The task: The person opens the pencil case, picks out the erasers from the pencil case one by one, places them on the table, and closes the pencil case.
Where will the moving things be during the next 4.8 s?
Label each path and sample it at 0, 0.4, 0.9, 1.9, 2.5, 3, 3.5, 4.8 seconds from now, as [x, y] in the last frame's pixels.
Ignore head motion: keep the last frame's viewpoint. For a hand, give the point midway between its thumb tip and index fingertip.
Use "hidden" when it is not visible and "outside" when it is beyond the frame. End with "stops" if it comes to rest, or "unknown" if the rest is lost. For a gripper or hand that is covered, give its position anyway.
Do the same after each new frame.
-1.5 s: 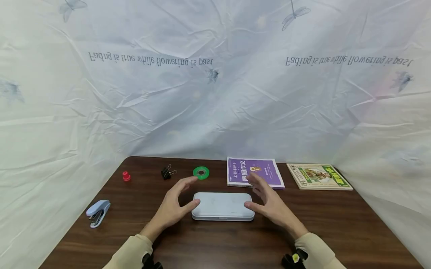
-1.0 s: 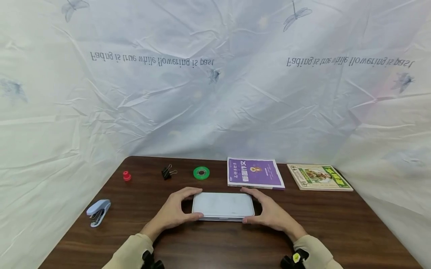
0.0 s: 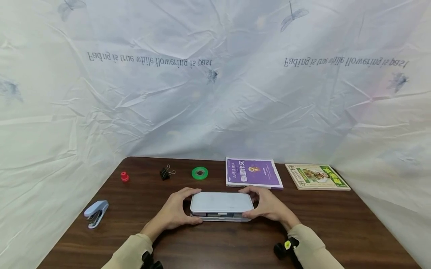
black eraser: hidden [241, 202] [241, 202] [241, 202] [241, 202] [240, 202] [267, 186] [297, 201]
right hand: [242, 205] [245, 195] [249, 187] [256, 180] [242, 200] [242, 203] [270, 188] [290, 194]

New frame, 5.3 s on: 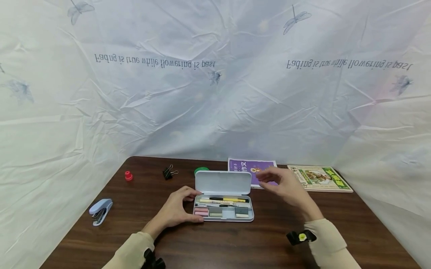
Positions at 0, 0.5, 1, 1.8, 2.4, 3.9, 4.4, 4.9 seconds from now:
white eraser: [244, 205] [244, 205] [242, 204] [249, 192] [297, 198] hidden [304, 214] [304, 214]
right hand: [260, 183] [244, 204] [244, 206] [251, 196] [299, 201] [253, 183] [238, 212] [239, 213]

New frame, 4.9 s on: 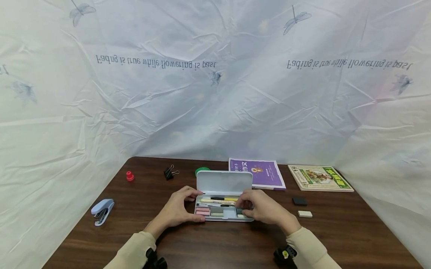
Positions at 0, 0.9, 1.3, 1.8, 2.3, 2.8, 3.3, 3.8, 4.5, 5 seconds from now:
blue-gray eraser: [240, 211] [278, 191] [277, 202] stops
white eraser: [240, 216] [240, 216] [240, 216] [240, 216] [240, 216] [241, 215] [240, 215] [244, 208] [279, 198] [281, 214]
right hand: [240, 213] [281, 195] [278, 205] [270, 188] [249, 204] [242, 219] [241, 219] [246, 210] [282, 202] [285, 217]

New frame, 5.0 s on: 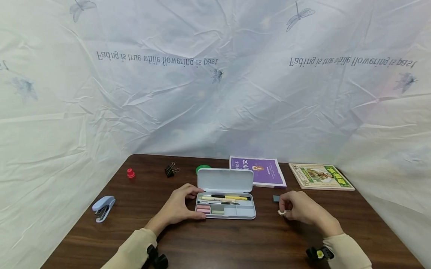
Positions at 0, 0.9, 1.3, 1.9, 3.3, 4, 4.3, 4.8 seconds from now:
gray eraser: [218, 207] [218, 207] [218, 207] [217, 208] [228, 193] [293, 186] [305, 208] [311, 228]
right hand: [286, 215] [263, 186] [237, 178] [218, 210] [230, 197] [296, 190] [308, 213] [312, 233]

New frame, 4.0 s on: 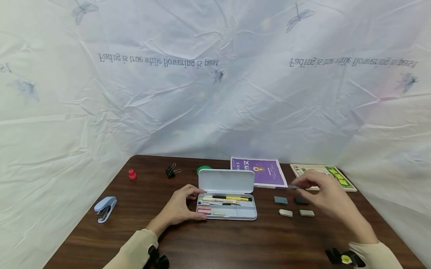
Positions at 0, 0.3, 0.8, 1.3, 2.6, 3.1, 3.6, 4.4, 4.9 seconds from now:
gray eraser: [294, 187] [306, 209] [312, 229] stops
pale green eraser: [218, 213] [218, 213] [218, 213] [218, 213] [218, 213] [219, 214] [218, 214] [221, 214] [248, 193]
right hand: [297, 191] [309, 214] [314, 234] [307, 223] [223, 203] [220, 217] [217, 217] [222, 217] [248, 197]

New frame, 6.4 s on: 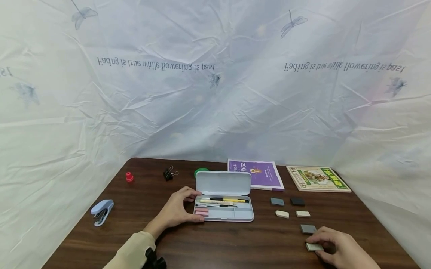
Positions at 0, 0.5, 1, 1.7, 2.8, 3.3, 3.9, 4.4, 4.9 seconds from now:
pink eraser: [202, 210] [202, 210] [202, 210] [202, 210] [200, 210] [215, 198] [257, 187] [282, 217] [286, 228]
right hand: [316, 252] [306, 224] [263, 184] [218, 180] [200, 213] [215, 199] [263, 191] [285, 221] [288, 233]

